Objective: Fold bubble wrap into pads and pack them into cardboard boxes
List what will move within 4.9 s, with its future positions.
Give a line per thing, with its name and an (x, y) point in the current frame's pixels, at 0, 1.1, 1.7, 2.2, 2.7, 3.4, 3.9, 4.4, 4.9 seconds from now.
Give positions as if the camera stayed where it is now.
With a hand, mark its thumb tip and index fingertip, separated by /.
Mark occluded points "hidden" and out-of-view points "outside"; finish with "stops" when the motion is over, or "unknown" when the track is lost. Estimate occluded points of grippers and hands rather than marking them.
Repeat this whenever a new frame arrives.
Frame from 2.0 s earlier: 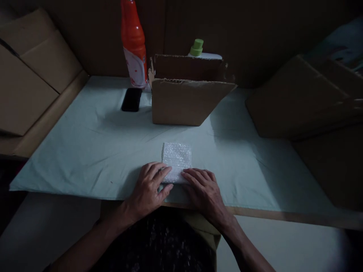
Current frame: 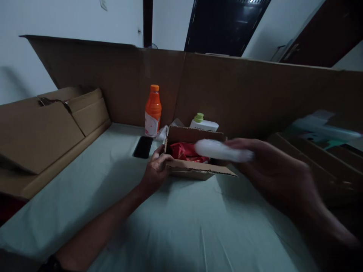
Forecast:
bubble wrap sheet: (222, 151) (173, 146) (173, 146) (173, 146) (173, 146) hidden hidden hidden hidden
cardboard box with shiny snack bag: (295, 155) (295, 155) (295, 155) (295, 155) (295, 155) (295, 155) (295, 155) (295, 155) (306, 185)
left hand: (168, 167)/(174, 162) (167, 167)/(162, 147) (176, 209)/(165, 176) (123, 237)/(101, 194) (89, 196)/(52, 178) (111, 136)/(90, 130) (109, 140)/(94, 135) unknown
right hand: (236, 158)/(230, 147) (218, 168)/(221, 158) (223, 193)/(223, 184) (178, 197)/(180, 183) (121, 179)/(129, 160) (119, 183)/(118, 177) (119, 187)/(115, 181) (207, 165)/(206, 155) (295, 177)/(298, 184)

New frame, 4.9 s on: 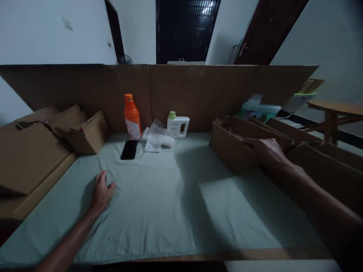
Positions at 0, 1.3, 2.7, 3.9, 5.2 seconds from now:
cardboard box with shiny snack bag: (238, 146) (205, 151) (196, 148) stops
bubble wrap sheet: (153, 141) (153, 141) (136, 196) (138, 191) (134, 197)
left hand: (113, 180)/(107, 170) (180, 168)/(174, 152) (126, 207)/(124, 211) (123, 195)/(127, 192) (119, 206)/(128, 200)
right hand: (239, 144)/(242, 149) (213, 168)/(215, 163) (210, 174)/(212, 170) (137, 207)/(128, 202) (141, 208)/(134, 203)

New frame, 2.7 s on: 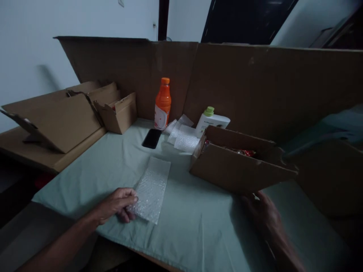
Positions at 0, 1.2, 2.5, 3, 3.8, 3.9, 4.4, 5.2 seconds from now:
bubble wrap sheet: (151, 189) (152, 184) (147, 189) (149, 179) (152, 174) (152, 176) stops
left hand: (140, 197)/(136, 199) (138, 182)/(143, 180) (132, 191)/(142, 190) (130, 202)/(142, 189) (141, 189)/(145, 175) (137, 196)/(144, 183) (140, 190)/(146, 182) (138, 183)/(139, 173)
right hand: (245, 196)/(247, 192) (150, 202)/(142, 193) (154, 204)/(147, 195) (150, 200)/(146, 202) (153, 200)/(146, 197) (153, 200)/(147, 197) (154, 205)/(149, 197) (154, 193)/(150, 186)

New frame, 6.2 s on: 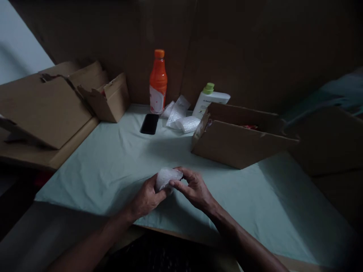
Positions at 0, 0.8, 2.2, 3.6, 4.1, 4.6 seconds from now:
cardboard box with shiny snack bag: (238, 138) (247, 135) (253, 146) (239, 154) (108, 139) (81, 127)
bubble wrap sheet: (168, 179) (271, 166) (261, 154) (263, 162) hidden hidden
left hand: (172, 188)/(171, 179) (215, 137)/(219, 124) (208, 154)/(217, 153) (207, 178)/(196, 151) (107, 167)/(92, 158) (99, 154)/(71, 149)
right hand: (170, 182)/(170, 177) (278, 163)/(274, 159) (267, 150)/(264, 156) (266, 181)/(264, 178) (140, 141)/(139, 130) (111, 138)/(110, 122)

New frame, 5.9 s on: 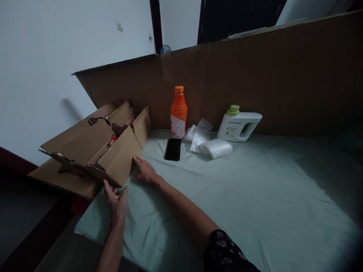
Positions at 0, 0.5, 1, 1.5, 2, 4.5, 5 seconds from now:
cardboard box with tissue packs: hidden hidden hidden hidden hidden (334, 245) (331, 238)
left hand: (126, 185)/(104, 180) (126, 185)/(104, 181) (132, 193)/(112, 183) (178, 155)/(168, 145) (183, 159)/(173, 148) (249, 257)/(233, 214) unknown
right hand: (137, 175)/(132, 158) (138, 178)/(133, 161) (161, 198)/(155, 183) (201, 201)/(194, 186) (200, 202)/(195, 188) outside outside

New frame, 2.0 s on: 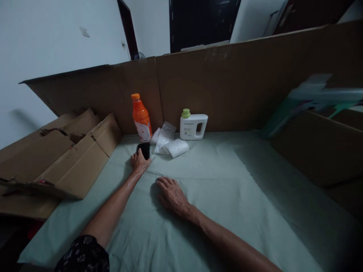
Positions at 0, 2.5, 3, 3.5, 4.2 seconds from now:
cardboard box with tissue packs: hidden (236, 211) (240, 205) (222, 175) (207, 164)
left hand: (149, 159)/(140, 150) (186, 234)/(179, 201) unknown
right hand: (160, 197)/(155, 184) (267, 244)/(270, 242) (260, 243)/(261, 242) (239, 204)/(241, 203) (223, 193)/(229, 189)

